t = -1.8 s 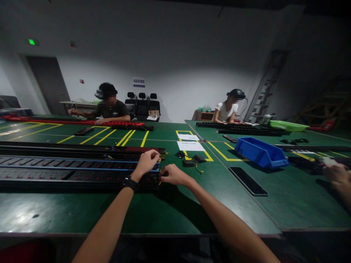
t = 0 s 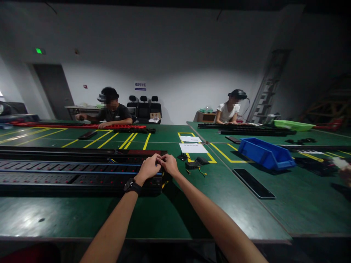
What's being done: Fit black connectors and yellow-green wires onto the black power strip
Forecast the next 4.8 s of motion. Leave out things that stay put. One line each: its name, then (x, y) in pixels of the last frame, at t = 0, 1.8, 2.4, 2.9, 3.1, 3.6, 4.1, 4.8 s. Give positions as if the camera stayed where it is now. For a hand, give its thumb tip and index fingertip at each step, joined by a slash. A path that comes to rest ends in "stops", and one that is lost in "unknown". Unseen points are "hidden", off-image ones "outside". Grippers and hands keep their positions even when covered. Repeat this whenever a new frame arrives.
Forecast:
left hand: (159, 164)/(162, 159) (156, 161)/(158, 159) (171, 166)/(171, 165) (168, 189)/(167, 181) (167, 187)/(165, 181) (166, 186)/(161, 185) stops
right hand: (159, 160)/(160, 161) (212, 154)/(210, 156) (210, 156)/(209, 159) (207, 156)/(208, 159) (207, 157)/(208, 160) (206, 157)/(207, 160) (199, 157)/(198, 160) (168, 181)/(167, 183)

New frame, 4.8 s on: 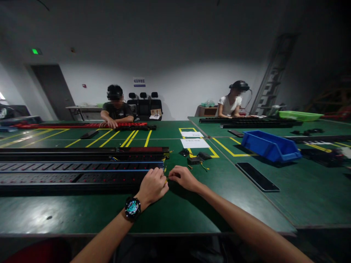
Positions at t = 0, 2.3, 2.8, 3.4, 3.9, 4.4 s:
right hand: (170, 177)/(169, 179) (174, 155)/(173, 166) (174, 156)/(173, 166) (172, 159)/(172, 168) (169, 164)/(168, 164) (166, 170)/(166, 172)

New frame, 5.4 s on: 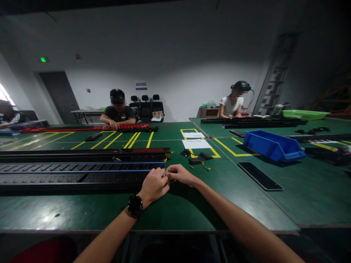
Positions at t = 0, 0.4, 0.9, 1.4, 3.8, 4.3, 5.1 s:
right hand: (165, 176)/(166, 176) (166, 168)/(168, 177) (174, 162)/(174, 170) (180, 164)/(183, 168) (204, 154)/(204, 157) (211, 155)/(209, 153) (204, 153)/(202, 151)

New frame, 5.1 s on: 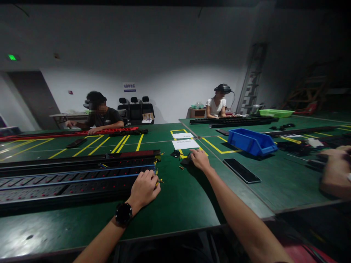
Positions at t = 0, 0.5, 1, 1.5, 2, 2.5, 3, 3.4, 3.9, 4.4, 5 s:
black connector with yellow-green wire: (186, 161) (185, 161) (183, 161) (168, 178) (166, 180) (164, 183) stops
right hand: (192, 153)/(191, 151) (184, 152)/(187, 159) (180, 157)/(179, 154) (171, 174)/(170, 170) (168, 180)/(168, 177) (164, 182)/(163, 180) (162, 179)/(160, 178) (162, 179)/(162, 179) stops

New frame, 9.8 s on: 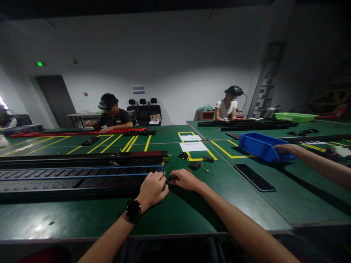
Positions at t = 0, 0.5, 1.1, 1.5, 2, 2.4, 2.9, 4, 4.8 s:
left hand: (167, 185)/(164, 184) (167, 185)/(164, 184) (168, 184)/(163, 182) (166, 180)/(164, 180) (166, 175)/(167, 172) (166, 158)/(170, 157) (161, 157)/(162, 158) (159, 160)/(160, 160) (160, 160)/(161, 161)
right hand: (172, 183)/(171, 181) (171, 182)/(171, 181) (188, 168)/(190, 169) (189, 170)/(189, 171) (177, 166)/(176, 166) (167, 156)/(168, 153) (170, 164)/(166, 160) (168, 167)/(164, 161) (169, 167)/(164, 162)

